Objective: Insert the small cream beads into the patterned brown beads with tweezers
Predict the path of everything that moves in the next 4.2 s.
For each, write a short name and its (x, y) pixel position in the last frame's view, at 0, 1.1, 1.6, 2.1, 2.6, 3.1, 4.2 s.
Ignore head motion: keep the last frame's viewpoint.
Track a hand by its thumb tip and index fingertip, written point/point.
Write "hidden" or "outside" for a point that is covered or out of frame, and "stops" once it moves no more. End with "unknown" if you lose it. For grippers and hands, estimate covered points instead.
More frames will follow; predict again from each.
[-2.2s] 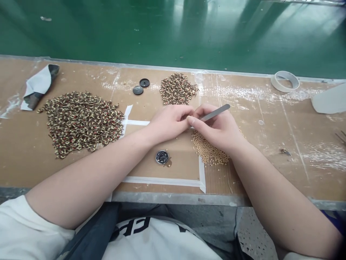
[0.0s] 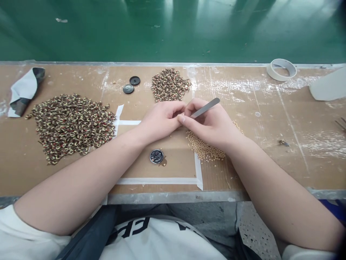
metal tweezers: (198, 113) (199, 113) (198, 114) (198, 114) (196, 115) (195, 114) (215, 106)
left hand: (181, 119)/(182, 123) (182, 119)/(181, 123) (183, 119)/(182, 123) (181, 119)/(181, 123) (180, 121)/(183, 123) (180, 117)/(187, 113) (184, 102)/(171, 121)
right hand: (178, 121)/(189, 122) (178, 122)/(187, 122) (179, 120)/(186, 123) (180, 119)/(187, 123) (179, 121)/(187, 123) (178, 118)/(184, 122) (198, 100)/(201, 122)

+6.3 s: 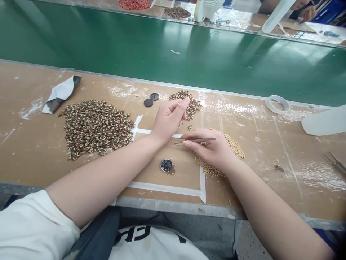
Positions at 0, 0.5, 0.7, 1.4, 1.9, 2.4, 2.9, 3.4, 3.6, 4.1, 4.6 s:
metal tweezers: (195, 140) (193, 142) (222, 128) (226, 123) (229, 129) (229, 126) (229, 120) (209, 133) (202, 138) (196, 145) (190, 153)
left hand: (189, 99)/(183, 120) (187, 97)/(182, 118) (192, 102)/(188, 120) (199, 114)/(191, 127) (198, 113)/(187, 127) (200, 114)/(191, 127) (201, 114)/(193, 126) (191, 113)/(185, 118) (151, 120)/(146, 122) (129, 143)/(128, 143) (133, 141)/(132, 143)
right hand: (185, 145)/(182, 142) (184, 143)/(180, 142) (207, 127)/(203, 125) (214, 120)/(208, 120) (213, 126)/(209, 124) (215, 122)/(210, 123) (222, 114)/(212, 117) (203, 129)/(196, 135) (193, 138)/(189, 146) (185, 148)/(186, 156) (180, 158)/(180, 162)

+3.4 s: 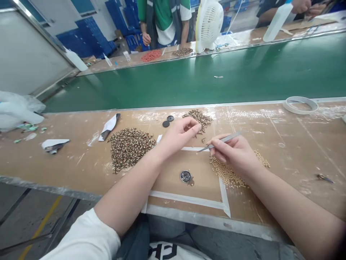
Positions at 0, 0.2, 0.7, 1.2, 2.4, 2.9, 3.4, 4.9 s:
metal tweezers: (219, 142) (214, 147) (209, 154) (205, 162) (220, 152) (236, 134) (236, 132) (225, 135)
patterned brown bead: hidden hidden hidden hidden hidden (205, 138) (205, 136) (205, 148)
left hand: (201, 127)/(197, 131) (170, 137)/(166, 138) (154, 156)/(153, 157) (157, 155)/(156, 156) (207, 139)/(204, 134) (206, 138)/(202, 135) (204, 138)/(203, 130) (206, 152)/(208, 139)
right hand: (213, 139)/(208, 145) (204, 148)/(203, 155) (199, 157)/(202, 165) (196, 167)/(197, 171) (208, 152)/(208, 156) (225, 129)/(221, 135) (227, 128)/(223, 132) (217, 131)/(217, 142)

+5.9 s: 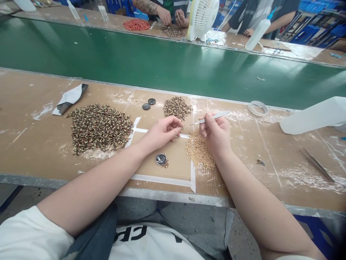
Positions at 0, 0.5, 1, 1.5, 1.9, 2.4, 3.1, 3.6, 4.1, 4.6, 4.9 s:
patterned brown bead: (181, 129) (181, 128) (180, 122) (183, 126) stops
left hand: (182, 130)/(182, 127) (181, 127)/(183, 126) (181, 122)/(179, 124) (185, 126)/(180, 125) stops
right hand: (207, 113)/(201, 121) (206, 113)/(201, 121) (205, 114)/(200, 122) (202, 116)/(197, 124) (201, 116)/(196, 123) (200, 116)/(196, 123) stops

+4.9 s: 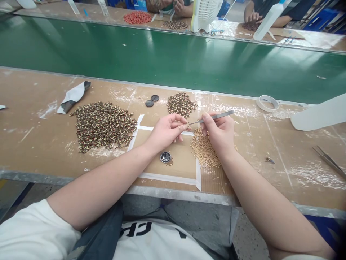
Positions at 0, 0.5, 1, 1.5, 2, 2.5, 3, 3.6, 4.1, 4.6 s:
metal tweezers: (211, 118) (212, 118) (212, 117) (211, 117) (211, 117) (210, 118) (209, 118) (205, 120) (201, 122) (197, 126)
left hand: (189, 125)/(185, 125) (190, 125)/(185, 124) (181, 125)/(181, 124) (175, 117)/(170, 120) (181, 119)/(172, 120) (183, 122)/(173, 122) (185, 123)/(173, 122) (184, 116)/(170, 121) (186, 116)/(175, 129) (187, 116)/(176, 131)
right hand: (203, 113)/(201, 122) (206, 113)/(202, 120) (208, 112)/(202, 119) (206, 112)/(201, 119) (206, 112)/(200, 120) (204, 113)/(199, 121) (203, 113)/(199, 122) (197, 116)/(196, 124) (193, 119)/(192, 127) (187, 125)/(188, 132)

